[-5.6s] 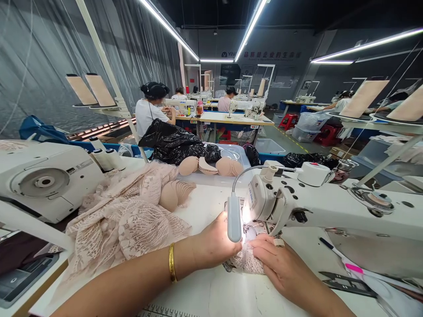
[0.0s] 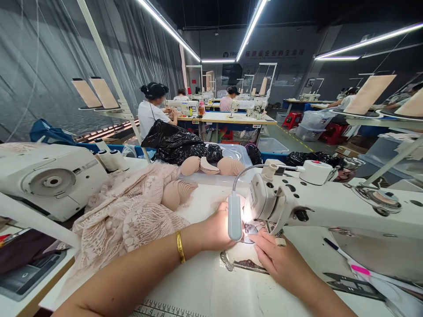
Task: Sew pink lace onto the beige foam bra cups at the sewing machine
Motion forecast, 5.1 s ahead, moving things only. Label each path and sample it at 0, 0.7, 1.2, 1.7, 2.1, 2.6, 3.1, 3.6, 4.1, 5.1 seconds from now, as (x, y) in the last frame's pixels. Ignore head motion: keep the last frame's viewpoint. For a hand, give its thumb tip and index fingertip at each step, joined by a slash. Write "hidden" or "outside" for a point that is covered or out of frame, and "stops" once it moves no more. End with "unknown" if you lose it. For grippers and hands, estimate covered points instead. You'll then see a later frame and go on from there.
pink lace piece with foam cup: (239, 231) (222, 203) (222, 203) (222, 203) (222, 203) (222, 203) (222, 203) hidden hidden hidden
pink lace piece: hidden (150, 243) outside (213, 287) (218, 274) (220, 275) (219, 278) (221, 274) (228, 295) (244, 251)
stack of beige foam cups: (209, 166) (209, 166) (209, 166) (209, 166) (211, 170) (197, 196) (199, 196) (198, 195) stops
beige foam bra cup: hidden hidden hidden hidden hidden hidden hidden (202, 198) (211, 284) (239, 251)
left hand: (244, 237)/(240, 240) (154, 274)/(160, 274) unknown
right hand: (261, 245)/(250, 243) (259, 257)/(249, 253) (227, 300)/(219, 309) (241, 269)/(238, 282) (236, 243)/(239, 261) (235, 245)/(239, 263) (236, 246)/(239, 263) (244, 241)/(241, 255) (241, 276)/(240, 271) (261, 255)/(245, 258)

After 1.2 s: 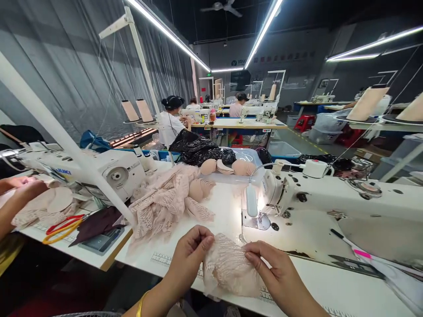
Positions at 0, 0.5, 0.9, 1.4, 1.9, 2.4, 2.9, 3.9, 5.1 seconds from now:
pink lace piece: (230, 267) (236, 248) (238, 244) (240, 245) (240, 246) (241, 244) (247, 254) (258, 231) (257, 231)
stack of beige foam cups: (224, 167) (224, 167) (226, 169) (216, 190) stops
beige foam bra cup: hidden hidden hidden hidden hidden (222, 190) (235, 247) (254, 231) (254, 231)
right hand: (248, 252)/(242, 258) (257, 235)/(255, 247) (252, 222)/(255, 238) (251, 224)/(254, 239) (252, 224)/(255, 238) (258, 221)/(256, 233) (256, 242)/(256, 240) (272, 234)/(259, 236) (274, 232)/(260, 230)

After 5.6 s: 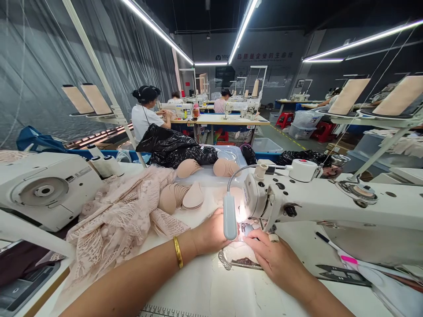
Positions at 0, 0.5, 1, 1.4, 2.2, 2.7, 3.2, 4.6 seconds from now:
pink lace piece: (238, 247) (237, 245) (228, 226) (222, 254) (220, 298) (227, 302) (234, 293) (238, 277)
beige foam bra cup: (236, 246) (235, 244) (227, 227) (222, 252) (218, 301) (226, 302) (232, 293) (241, 281)
right hand: (261, 247)/(245, 244) (262, 247)/(245, 243) (258, 246)/(245, 245) (234, 253)/(233, 240) unknown

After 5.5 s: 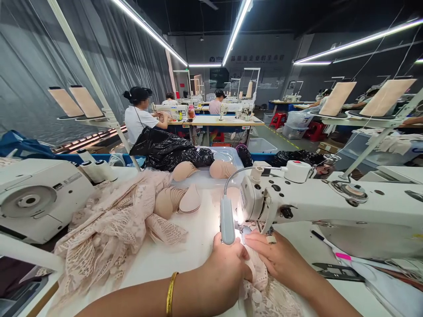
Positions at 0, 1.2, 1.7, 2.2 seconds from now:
pink lace piece: (263, 282) (255, 277) (252, 273) (250, 258)
beige foam bra cup: (254, 266) (247, 256) (243, 251) (242, 242)
left hand: (247, 285)/(261, 295) (232, 259)/(237, 265) unknown
right hand: (259, 245)/(245, 247) (266, 247)/(256, 259) (266, 250)/(267, 266) (265, 238)/(259, 242)

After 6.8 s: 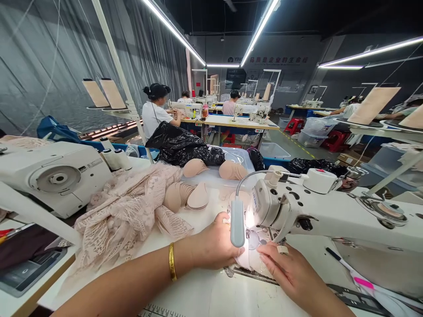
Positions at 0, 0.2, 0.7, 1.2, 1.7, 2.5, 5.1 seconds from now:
pink lace piece: (252, 254) (251, 251) (247, 249) (227, 210) (220, 193) (212, 209) (185, 302)
beige foam bra cup: (249, 252) (249, 249) (245, 245) (236, 226) (226, 206) (219, 220) (182, 296)
black thread snips: (357, 299) (357, 299) (357, 299) (357, 299) (357, 299) (357, 299) (342, 289)
right hand: (265, 255)/(258, 258) (259, 267)/(255, 276) (260, 255)/(252, 258) (259, 251)/(251, 245) (261, 248)/(254, 248) (262, 246)/(253, 245) (352, 292)/(335, 285)

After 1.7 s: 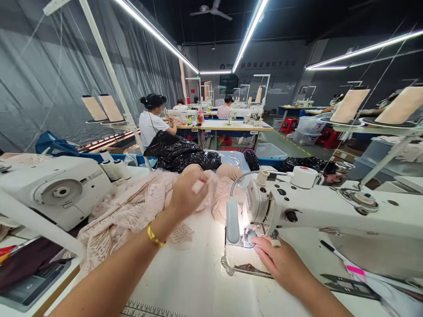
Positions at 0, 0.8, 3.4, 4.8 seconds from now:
pink lace piece: (217, 195) (211, 212) (187, 297) (220, 289)
beige foam bra cup: (223, 208) (218, 222) (184, 292) (217, 287)
black thread snips: (350, 286) (350, 286) (337, 279) (319, 290)
left hand: (208, 186)/(208, 188) (245, 236)/(242, 244) (185, 237)/(177, 245) (194, 276)/(198, 246)
right hand: (259, 246)/(253, 247) (260, 244)/(251, 244) (346, 282)/(332, 276) outside/(247, 315)

